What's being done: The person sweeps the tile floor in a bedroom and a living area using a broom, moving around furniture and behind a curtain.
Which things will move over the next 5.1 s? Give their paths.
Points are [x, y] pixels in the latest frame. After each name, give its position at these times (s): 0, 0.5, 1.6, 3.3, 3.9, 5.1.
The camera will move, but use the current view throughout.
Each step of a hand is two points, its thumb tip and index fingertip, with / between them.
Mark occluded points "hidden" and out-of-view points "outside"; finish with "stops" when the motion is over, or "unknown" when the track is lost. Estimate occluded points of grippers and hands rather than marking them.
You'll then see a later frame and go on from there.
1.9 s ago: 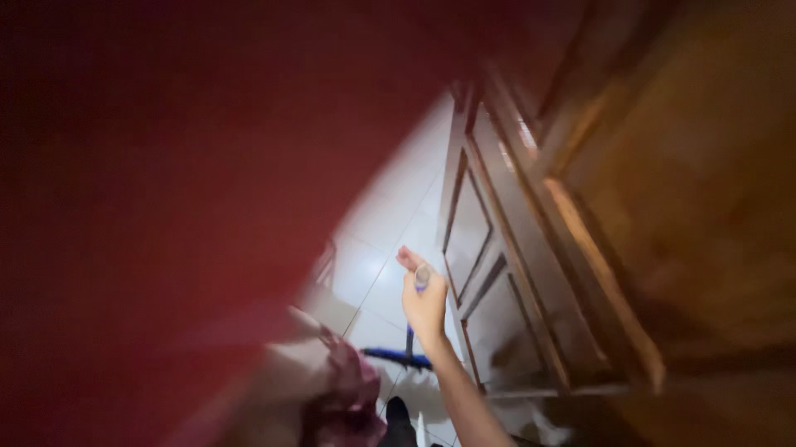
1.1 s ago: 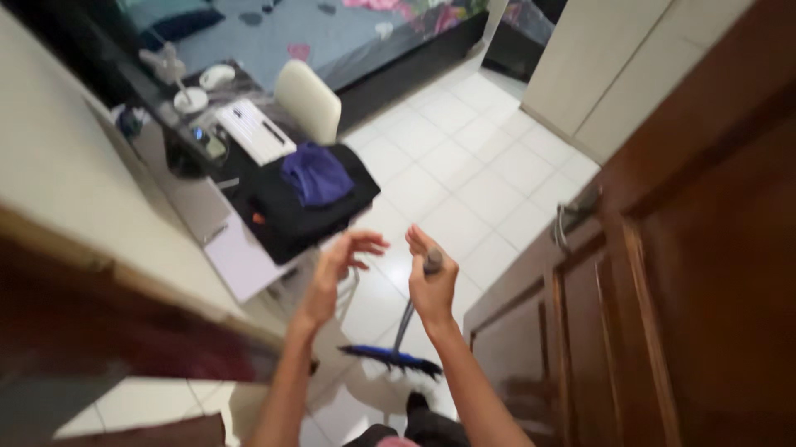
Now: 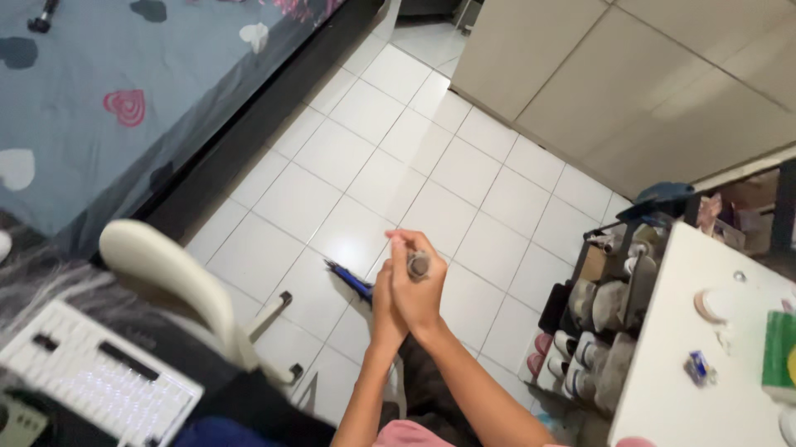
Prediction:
blue broom with black bristles: [363, 289] [376, 35] outside outside [468, 41] [498, 95]
left hand: [419, 272]/[413, 268] [403, 101]/[401, 104] outside outside outside [544, 7]/[542, 14]
right hand: [396, 238]/[388, 237] [411, 43]/[399, 59] outside outside [458, 52]/[456, 49] [477, 104]/[476, 99]

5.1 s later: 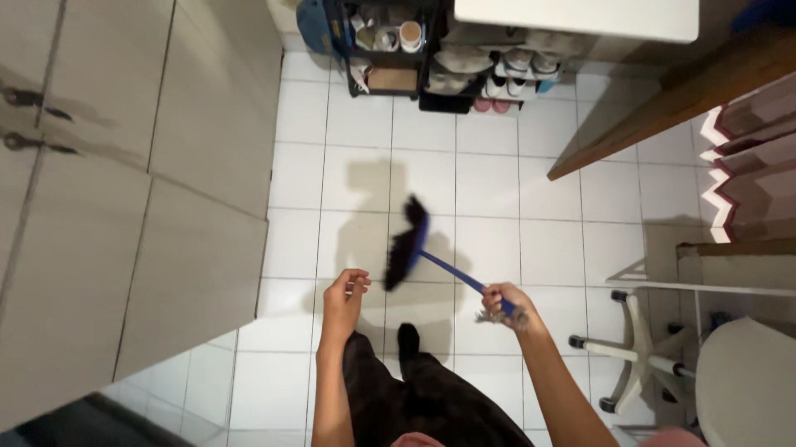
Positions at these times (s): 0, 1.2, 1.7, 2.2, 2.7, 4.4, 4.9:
blue broom with black bristles: [445, 267] [379, 140] [281, 52] [312, 4] [348, 77] [420, 90] [278, 40]
left hand: [360, 277]/[366, 274] [249, 109]/[257, 110] [271, 20]/[276, 24] outside outside [314, 2]/[321, 6] outside/[297, 1]
right hand: [484, 286]/[485, 290] [388, 169]/[383, 172] [294, 70]/[297, 74] [328, 35]/[332, 38] [388, 106]/[388, 108] [409, 117]/[403, 117] [301, 73]/[300, 75]

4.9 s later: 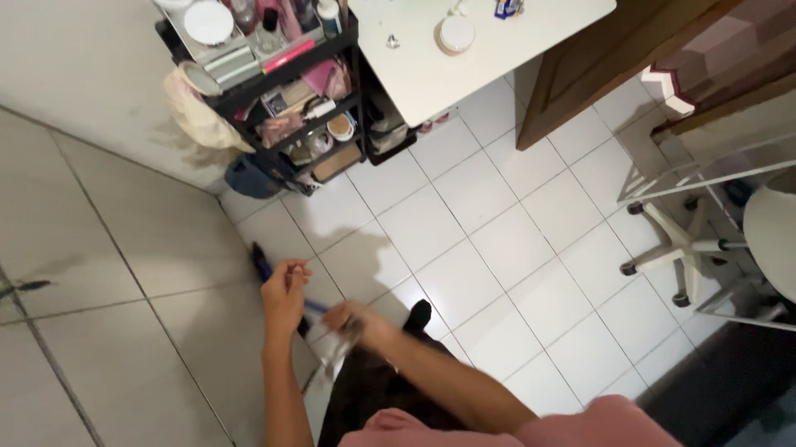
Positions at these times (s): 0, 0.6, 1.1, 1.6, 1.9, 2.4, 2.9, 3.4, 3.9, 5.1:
blue broom with black bristles: [306, 304] [452, 225] [360, 323] [353, 260] [443, 225] [464, 263] [369, 312] [521, 192] [570, 200] [430, 301]
left hand: [299, 266]/[303, 263] [312, 268]/[316, 265] [298, 287]/[302, 282] [339, 267]/[343, 265] [351, 265]/[356, 263] [394, 251]/[398, 249] [367, 264]/[370, 262] [500, 213]/[499, 215] [539, 157]/[537, 161] [513, 215]/[507, 222]
right hand: [350, 320]/[347, 319] [494, 224]/[492, 223] [323, 396]/[323, 396] [407, 254]/[409, 257] [511, 226]/[513, 228] [420, 315]/[427, 319] [391, 311]/[394, 318] [578, 217]/[577, 220] [563, 245]/[569, 252] [410, 269]/[407, 275]

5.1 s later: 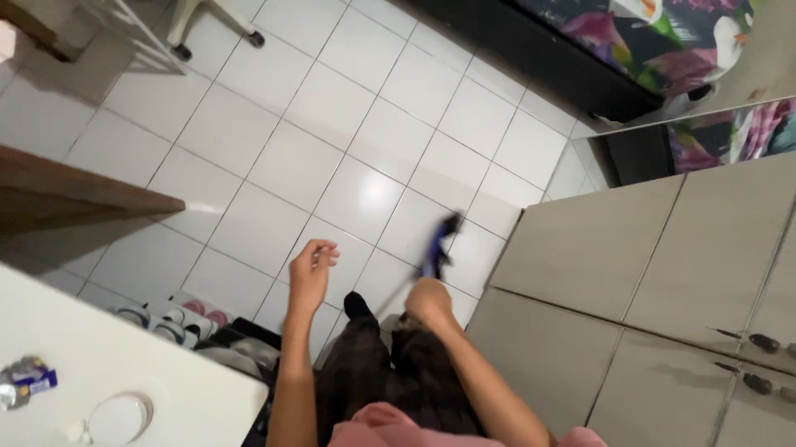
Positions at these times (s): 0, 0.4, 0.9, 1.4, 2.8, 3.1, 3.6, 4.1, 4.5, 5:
blue broom with black bristles: [433, 261] [313, 167] [493, 163] [521, 116] [591, 38] outside outside outside outside outside
left hand: [325, 244]/[333, 243] [323, 214]/[330, 216] [413, 128]/[418, 131] [376, 82]/[383, 87] outside outside outside outside outside outside
right hand: [416, 296]/[421, 293] [344, 217]/[350, 220] [586, 200]/[604, 216] [498, 156]/[497, 160] [606, 40]/[613, 44] [535, 8]/[536, 13] [366, 30]/[368, 32] outside outside outside

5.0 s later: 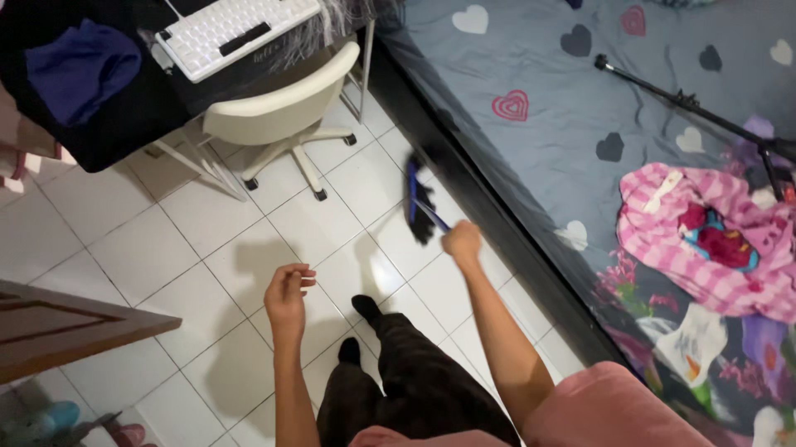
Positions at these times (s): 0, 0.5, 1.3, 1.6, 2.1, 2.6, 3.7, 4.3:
blue broom with black bristles: [432, 215] [352, 266] [308, 213] [256, 276] [322, 215] [405, 205] [454, 336] [333, 357]
left hand: [295, 276]/[305, 272] [258, 322]/[267, 316] [235, 350]/[243, 342] [225, 357]/[234, 351] [247, 303]/[256, 297] [288, 308]/[294, 302] [277, 429]/[287, 422] outside
right hand: [449, 239]/[454, 239] [374, 329]/[374, 321] [338, 218]/[343, 215] [284, 268]/[290, 267] [421, 171]/[425, 180] [425, 239]/[429, 240] [527, 351]/[548, 338] [354, 366]/[371, 370]

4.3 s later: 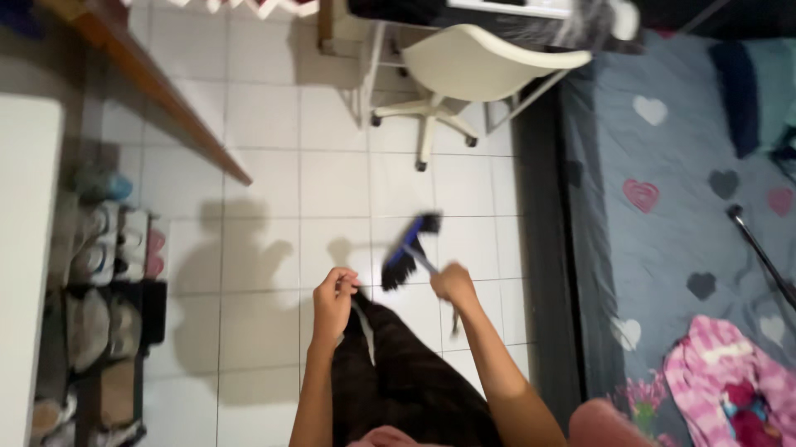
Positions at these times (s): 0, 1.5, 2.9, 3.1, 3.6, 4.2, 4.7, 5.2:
blue broom with black bristles: [419, 257] [381, 364] outside [199, 385] [195, 200] [132, 159] [83, 143] [93, 161]
brown wooden door: [155, 81] [155, 81] [155, 81] [155, 81] [155, 81] [155, 81] outside outside
left hand: [348, 276]/[355, 274] [322, 366]/[322, 353] outside [146, 441]/[157, 423] [142, 233]/[151, 225] [168, 148]/[152, 134] [111, 123]/[109, 109] [130, 141]/[121, 129]
right hand: [432, 275]/[441, 287] [389, 327]/[388, 328] [237, 429]/[246, 423] [206, 333]/[211, 335] [238, 156]/[243, 154] [142, 122]/[154, 128] [58, 49]/[68, 1] [95, 94]/[146, 124]

